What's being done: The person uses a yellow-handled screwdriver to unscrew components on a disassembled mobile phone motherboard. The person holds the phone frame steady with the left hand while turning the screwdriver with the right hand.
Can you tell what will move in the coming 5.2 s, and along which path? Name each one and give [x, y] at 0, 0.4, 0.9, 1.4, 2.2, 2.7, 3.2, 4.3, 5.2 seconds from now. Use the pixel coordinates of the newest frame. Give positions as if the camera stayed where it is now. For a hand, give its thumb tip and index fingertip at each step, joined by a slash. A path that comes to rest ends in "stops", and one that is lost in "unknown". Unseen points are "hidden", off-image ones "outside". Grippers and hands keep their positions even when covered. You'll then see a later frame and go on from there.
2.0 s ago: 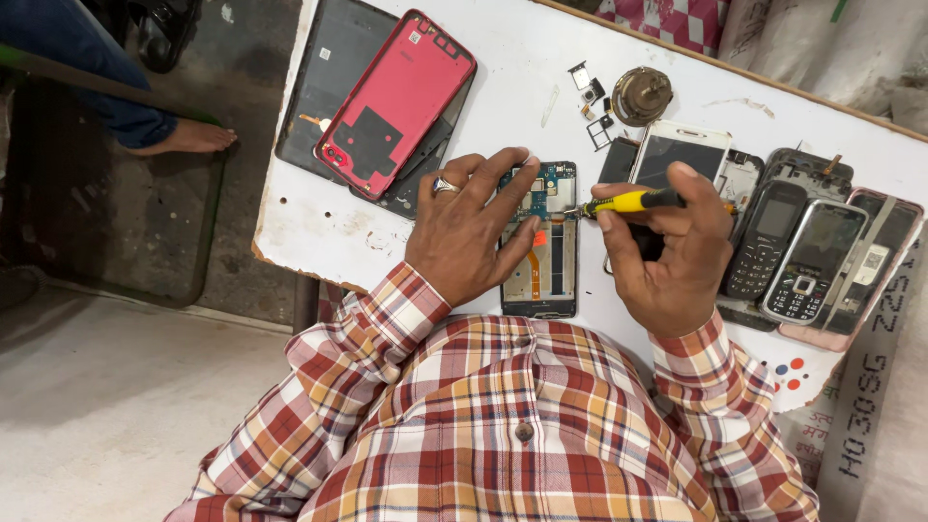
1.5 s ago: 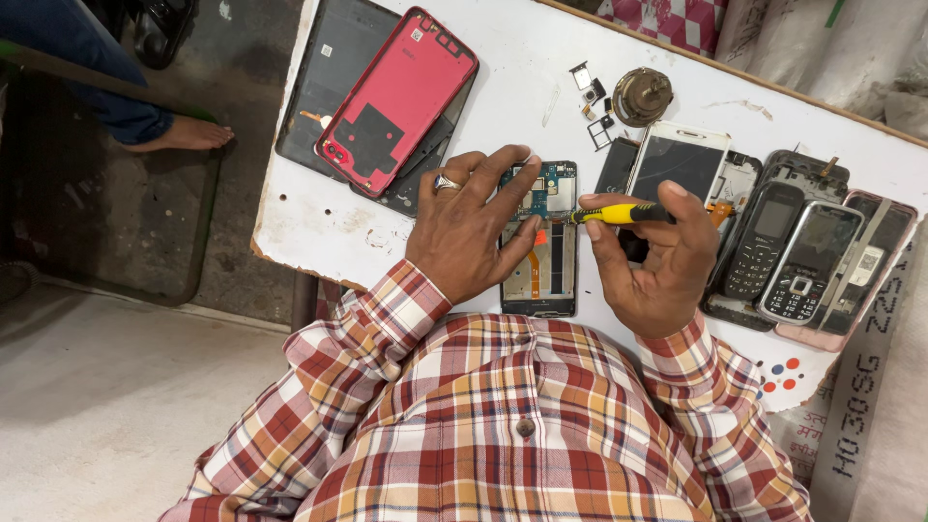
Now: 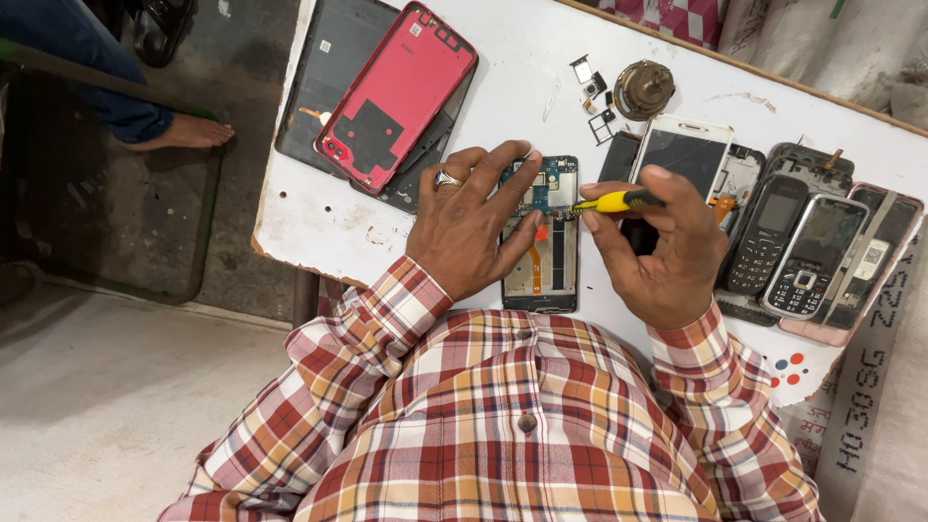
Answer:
yellow and black screwdriver: [613, 202] [662, 185] [676, 185] [683, 187] [621, 200] [596, 205] [575, 212] [561, 214] [575, 204]
left hand: [536, 219]/[534, 159] [545, 225]/[537, 163] [539, 221]/[539, 168] [539, 218]/[540, 172] [535, 219]/[536, 173] [534, 218]/[534, 172] [536, 218]/[537, 172] [530, 223]/[511, 121] [530, 223]/[522, 131]
right hand: [589, 215]/[645, 167] [638, 198]/[727, 152] [650, 194]/[741, 152] [657, 195]/[754, 153] [604, 210]/[674, 165] [573, 215]/[619, 176] [558, 214]/[582, 182] [559, 226]/[573, 186] [559, 215]/[587, 182]

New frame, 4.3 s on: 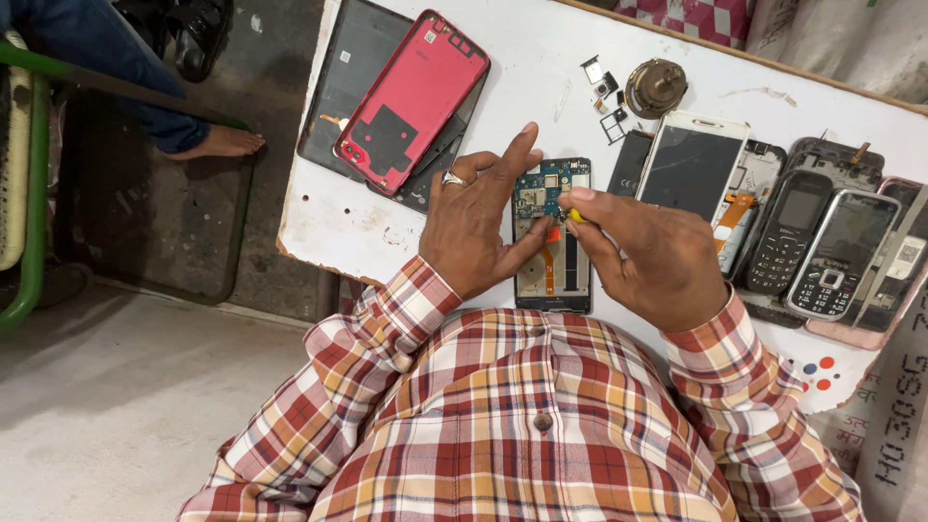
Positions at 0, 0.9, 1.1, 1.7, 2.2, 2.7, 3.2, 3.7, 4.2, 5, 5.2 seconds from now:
yellow and black screwdriver: [574, 215] [589, 204] [581, 212] [666, 160] [640, 177] [637, 176] [647, 169] [637, 178] [633, 181] [627, 185] [611, 189]
left hand: [547, 225]/[525, 125] [547, 224]/[537, 134] [553, 222]/[541, 134] [544, 216]/[548, 147] [545, 215]/[551, 149] stops
right hand: [574, 227]/[585, 186] [574, 216]/[599, 182] [558, 213]/[586, 186] [638, 173]/[723, 116] [618, 191]/[683, 130] [616, 189]/[679, 134] [625, 182]/[692, 125] [617, 192]/[679, 134] [613, 193]/[674, 135] [602, 195]/[656, 141] [590, 209]/[629, 150]

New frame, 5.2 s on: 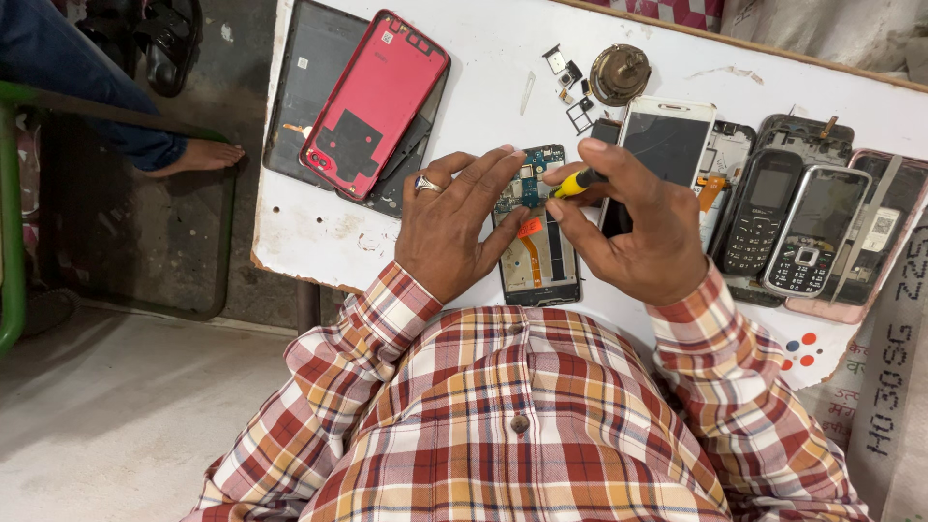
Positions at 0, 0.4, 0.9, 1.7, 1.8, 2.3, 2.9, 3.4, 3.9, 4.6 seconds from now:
yellow and black screwdriver: [573, 184] [571, 184] [553, 188] [558, 189] [556, 187] [546, 215] [562, 198] [553, 200] [574, 186] [683, 160]
opened phone with exposed motherboard: [534, 225] [527, 222] [515, 220] [515, 221] [517, 216] [510, 227] [510, 227] [510, 227] [510, 227] [532, 217]
left hand: [521, 214]/[516, 151] [517, 210]/[498, 143] [507, 202]/[496, 149] [507, 205]/[501, 158] [509, 203]/[501, 159] [501, 236]/[498, 194] [338, 517]/[387, 465] [351, 519]/[401, 450] [385, 369]/[413, 319] [527, 199]/[532, 121]
right hand: [556, 205]/[586, 144] [554, 200]/[588, 149] [538, 202]/[575, 153] [541, 208]/[576, 148] [534, 205]/[573, 154] [531, 213]/[557, 180] [549, 211]/[581, 159] [533, 214]/[567, 178] [547, 198]/[613, 134] [642, 175]/[774, 113]

